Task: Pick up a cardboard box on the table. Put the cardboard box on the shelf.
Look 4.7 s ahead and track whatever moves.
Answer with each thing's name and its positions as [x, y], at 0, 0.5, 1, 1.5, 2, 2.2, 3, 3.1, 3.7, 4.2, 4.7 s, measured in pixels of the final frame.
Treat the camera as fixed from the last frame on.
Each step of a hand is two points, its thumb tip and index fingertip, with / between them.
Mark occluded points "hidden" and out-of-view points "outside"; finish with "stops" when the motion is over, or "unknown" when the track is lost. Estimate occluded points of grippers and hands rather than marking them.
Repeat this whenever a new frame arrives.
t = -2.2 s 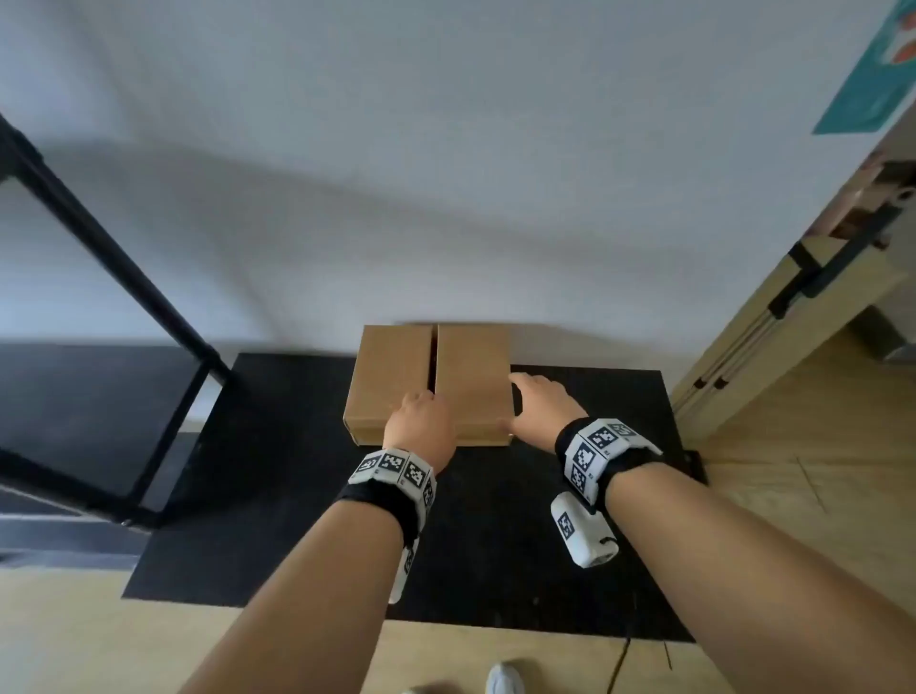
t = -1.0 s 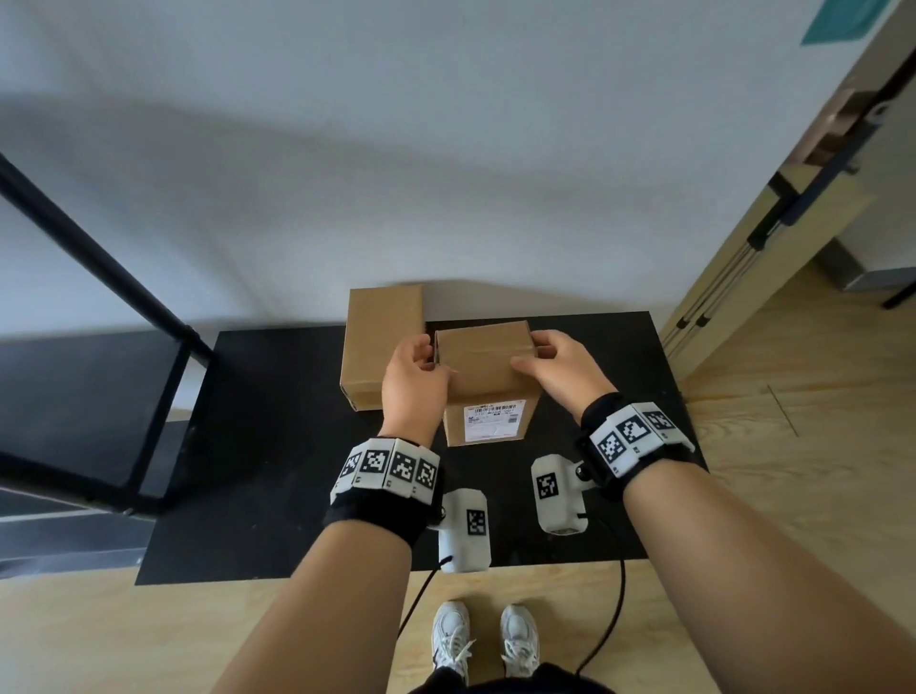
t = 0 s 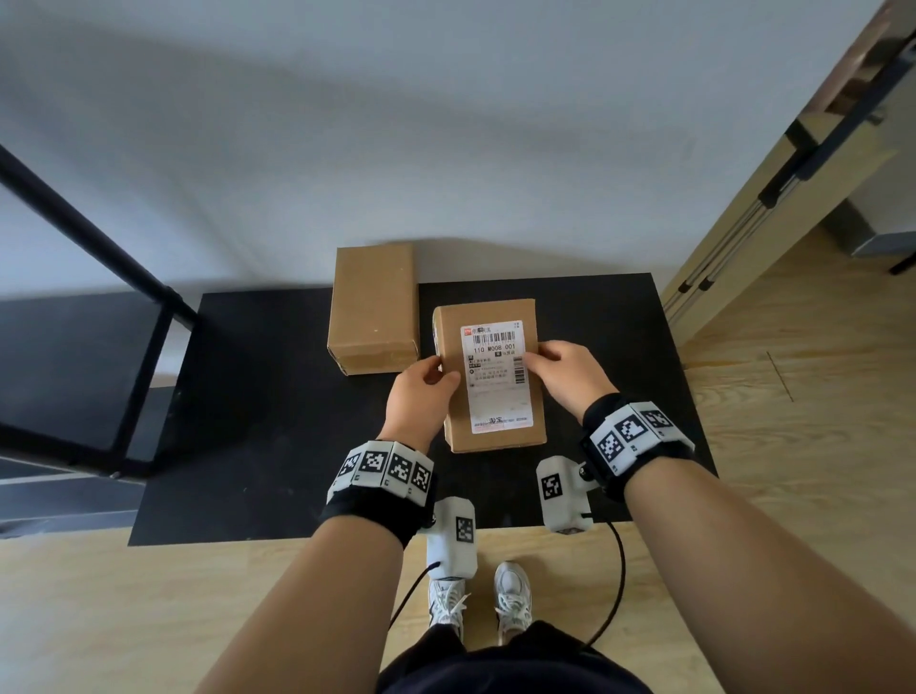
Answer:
brown cardboard box with white shipping label: [490, 373] [491, 385] [495, 296] [476, 91] outside outside outside outside outside [411, 79] [44, 281]
left hand: [455, 371]/[440, 353] [458, 395]/[436, 386] [459, 321]/[436, 300] [390, 149]/[370, 107] [349, 73]/outside [347, 43]/outside [354, 23]/outside [350, 10]/outside outside [316, 131]/[301, 109] outside
right hand: [521, 351]/[524, 345] [519, 379]/[529, 374] [531, 301]/[532, 292] [584, 100]/[557, 88] outside outside outside outside outside [525, 57]/[474, 84] [119, 248]/[124, 270]

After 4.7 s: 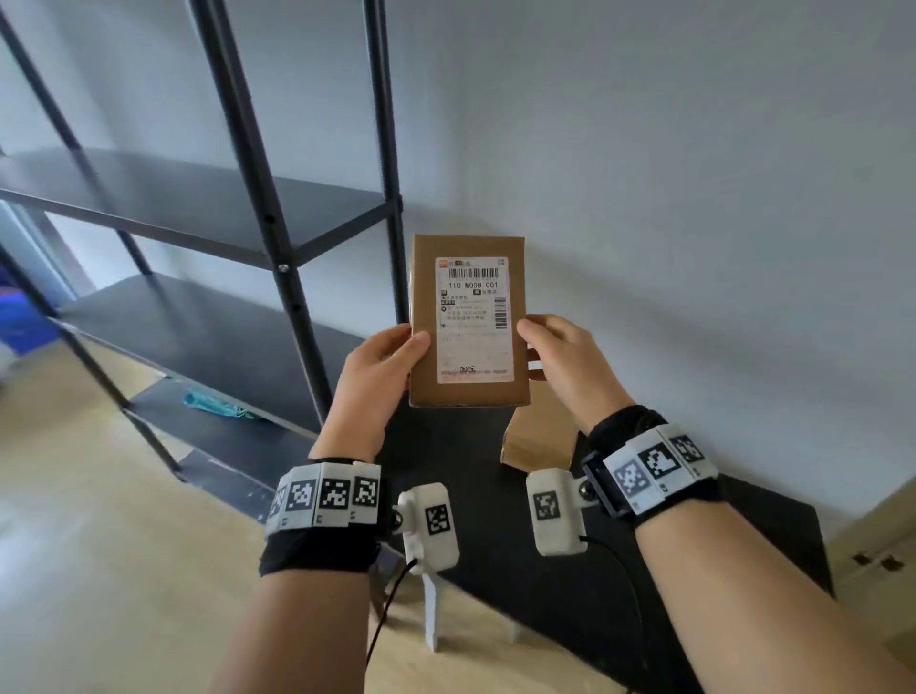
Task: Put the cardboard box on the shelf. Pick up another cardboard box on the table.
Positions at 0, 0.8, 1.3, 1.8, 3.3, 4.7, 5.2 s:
brown cardboard box with white shipping label: [469, 321] outside outside outside outside outside hidden
left hand: [421, 331]/[418, 327] outside outside outside outside outside [38, 318]/[85, 296]
right hand: [518, 318]/[502, 328] [21, 390]/[17, 409] outside outside outside outside [10, 356]/[60, 362]

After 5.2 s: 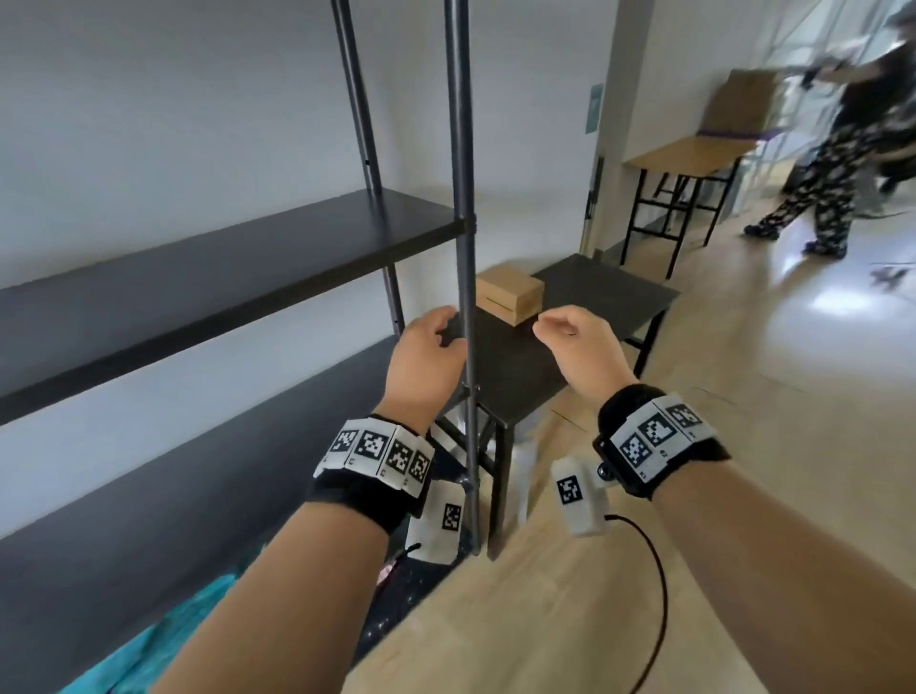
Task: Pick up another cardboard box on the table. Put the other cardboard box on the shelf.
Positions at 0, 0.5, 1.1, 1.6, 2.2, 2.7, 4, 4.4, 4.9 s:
brown cardboard box with white shipping label: [510, 293] [510, 293] [510, 293] [510, 293] [508, 292] [515, 288] [525, 320] [524, 322] [506, 252]
left hand: [459, 336]/[453, 302] [577, 316]/[567, 294] [551, 285]/[540, 276] [525, 285]/[512, 285] [530, 294]/[521, 295] [524, 277]/[499, 274] [530, 308]/[514, 311] [529, 308]/[521, 318] [518, 239]/[500, 246]
right hand: [536, 322]/[535, 316] [628, 305]/[627, 302] [591, 264]/[591, 263] [550, 260]/[548, 259] [545, 282]/[534, 281] [541, 259]/[530, 256] [542, 291]/[538, 299] [541, 294]/[540, 305] [537, 224]/[528, 234]

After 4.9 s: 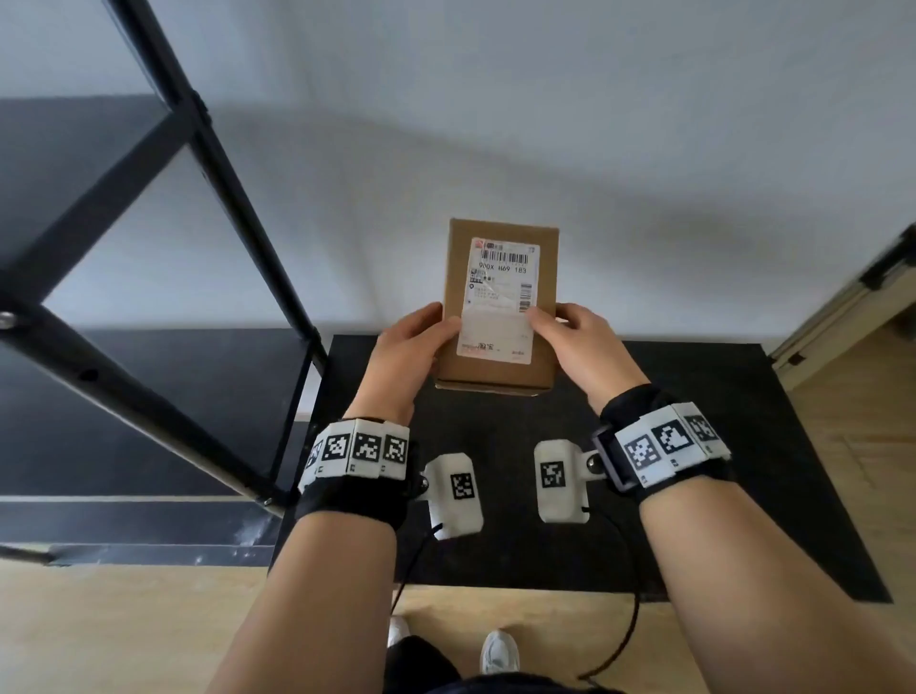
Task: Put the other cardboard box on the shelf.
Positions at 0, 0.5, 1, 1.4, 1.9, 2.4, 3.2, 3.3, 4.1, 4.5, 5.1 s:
brown cardboard box with white shipping label: [498, 306] [524, 190] [535, 158] [550, 148] [539, 155] [505, 164] [384, 353] [337, 402] outside outside outside
left hand: [455, 315]/[443, 302] [447, 226]/[439, 192] [452, 219]/[428, 155] [468, 205]/[445, 125] [456, 198]/[446, 148] [425, 195]/[439, 161] [281, 428]/[274, 383] [213, 497]/[212, 448] outside outside outside
right hand: [529, 303]/[529, 304] [582, 190]/[568, 183] [582, 192]/[591, 156] [597, 193]/[606, 162] [599, 168]/[604, 142] [568, 167]/[579, 154] [372, 366]/[422, 317] [306, 435]/[365, 365] outside outside outside

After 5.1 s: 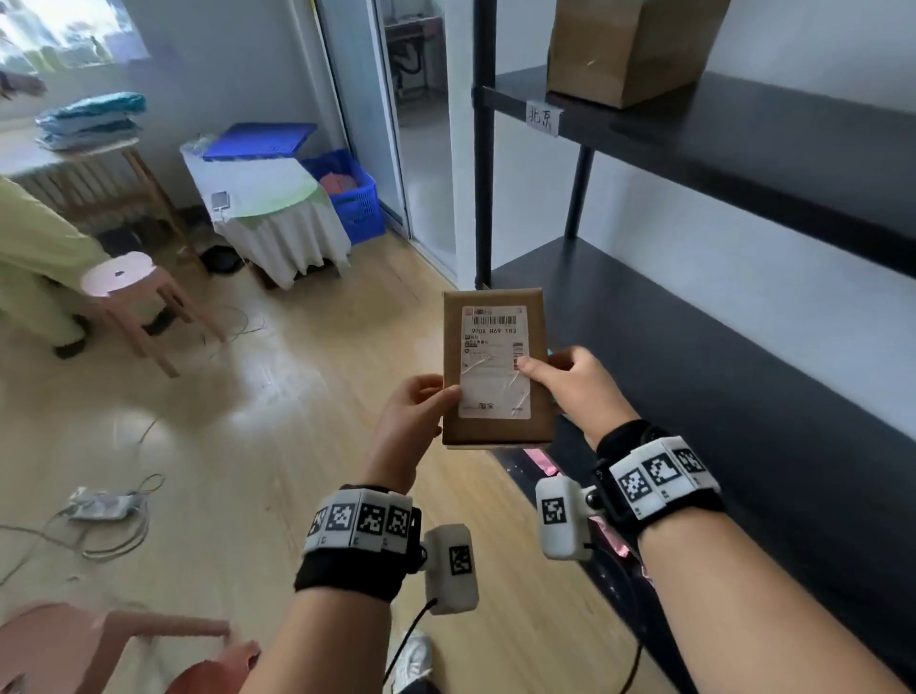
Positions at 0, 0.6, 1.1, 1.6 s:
brown cardboard box with white shipping label: [495, 366] [504, 296] [559, 259] [579, 258]
left hand: [458, 389]/[451, 384] [479, 304]/[470, 304] [540, 257]/[529, 261] [545, 266]/[542, 260]
right hand: [519, 359]/[539, 361] [523, 296]/[525, 303] [567, 262]/[583, 274] [580, 269]/[603, 280]

